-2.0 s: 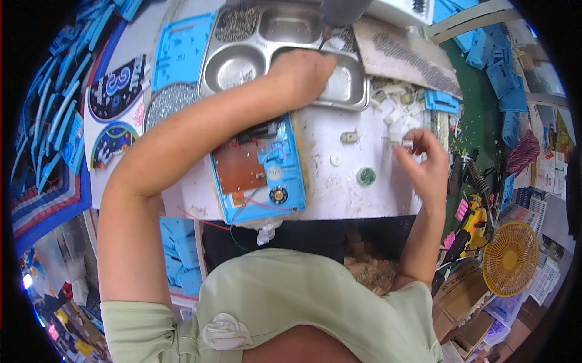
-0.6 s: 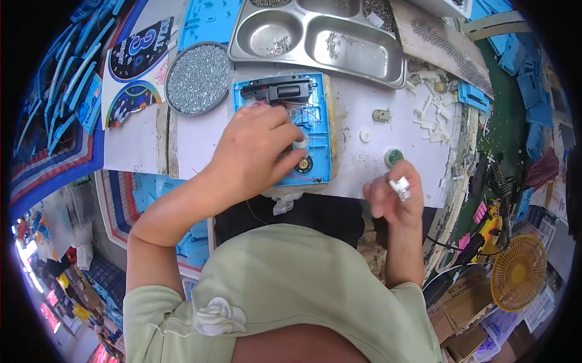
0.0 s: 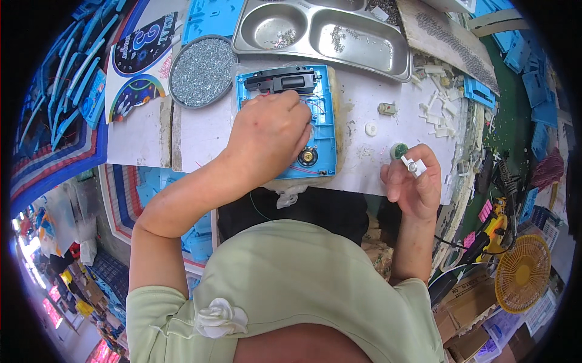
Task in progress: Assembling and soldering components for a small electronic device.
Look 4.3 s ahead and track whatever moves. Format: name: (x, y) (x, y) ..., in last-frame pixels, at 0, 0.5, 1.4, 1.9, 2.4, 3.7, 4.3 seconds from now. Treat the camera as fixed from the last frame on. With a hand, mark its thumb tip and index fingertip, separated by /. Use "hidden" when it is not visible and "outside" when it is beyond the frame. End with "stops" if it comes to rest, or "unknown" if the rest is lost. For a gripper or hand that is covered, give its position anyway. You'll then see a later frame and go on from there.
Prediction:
white plastic latch piece: (415, 167) (401, 157) (379, 152) (351, 136) (320, 131) (319, 133) (315, 137)
left hand: (303, 128)/(299, 122) (304, 113)/(289, 112) (288, 137)/(292, 131) (289, 131)/(288, 124) (289, 127)/(288, 120) (287, 130)/(287, 123) (278, 126)/(279, 122)
right hand: (425, 179)/(402, 156) (408, 167)/(388, 145) (380, 162)/(370, 140) (364, 148)/(364, 128) (343, 142)/(336, 126) (337, 146)/(332, 129) (331, 155)/(323, 139)

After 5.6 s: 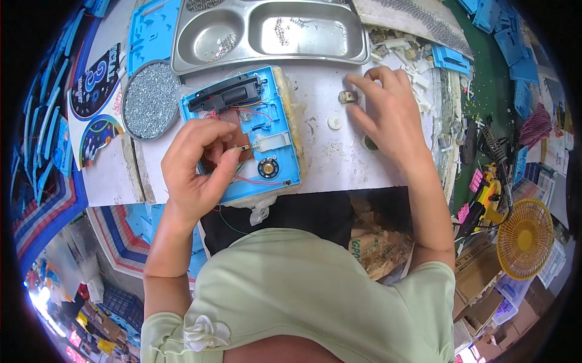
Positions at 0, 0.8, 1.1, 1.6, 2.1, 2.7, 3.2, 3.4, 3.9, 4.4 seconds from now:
small metal cylinder with white tip: (347, 97) (383, 154) (390, 149) (400, 133) (371, 138) (305, 162) (295, 187) (287, 187) (326, 143) (316, 93)
left hand: (235, 146)/(232, 127) (332, 44)/(314, 38) (370, 4)/(364, 1) outside (294, 177)/(300, 172) (290, 186)/(285, 161) (274, 193)/(270, 182) (267, 189)/(264, 183) (235, 132)/(228, 108) (242, 147)/(255, 128)
right hand: (355, 105)/(353, 88) (384, 169)/(374, 127) (396, 174)/(383, 126) (398, 146)/(403, 120) (378, 144)/(373, 122) (306, 181)/(294, 142) (298, 191)/(291, 179) (294, 189)/(286, 181) (322, 150)/(324, 134) (307, 110)/(310, 85)

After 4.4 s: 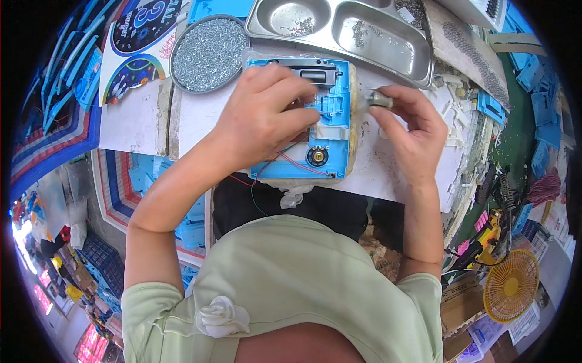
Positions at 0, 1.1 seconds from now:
small metal cylinder with white tip: (381, 101) (346, 105)
left hand: (298, 127)/(320, 114) (294, 152)/(306, 140)
right hand: (370, 113)/(379, 92) (343, 116)/(349, 95)

